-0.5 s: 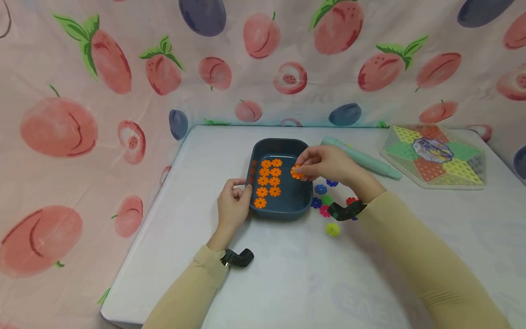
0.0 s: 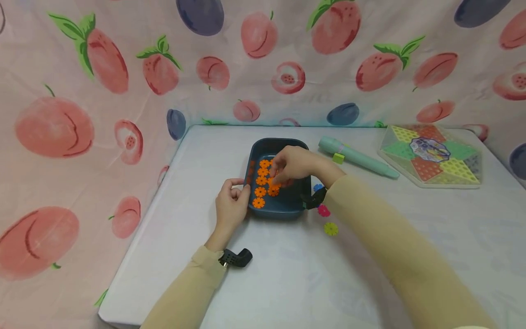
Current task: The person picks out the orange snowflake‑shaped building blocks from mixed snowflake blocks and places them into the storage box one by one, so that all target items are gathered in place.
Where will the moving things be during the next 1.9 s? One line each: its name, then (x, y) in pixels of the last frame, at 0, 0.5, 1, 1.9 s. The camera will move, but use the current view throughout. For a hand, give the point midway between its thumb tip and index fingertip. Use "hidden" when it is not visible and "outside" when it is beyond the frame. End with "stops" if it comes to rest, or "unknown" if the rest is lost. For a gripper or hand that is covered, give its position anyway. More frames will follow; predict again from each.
orange snowflake block: (273, 183) (271, 199) stops
right hand: (274, 181) (269, 195) (269, 196) (270, 185)

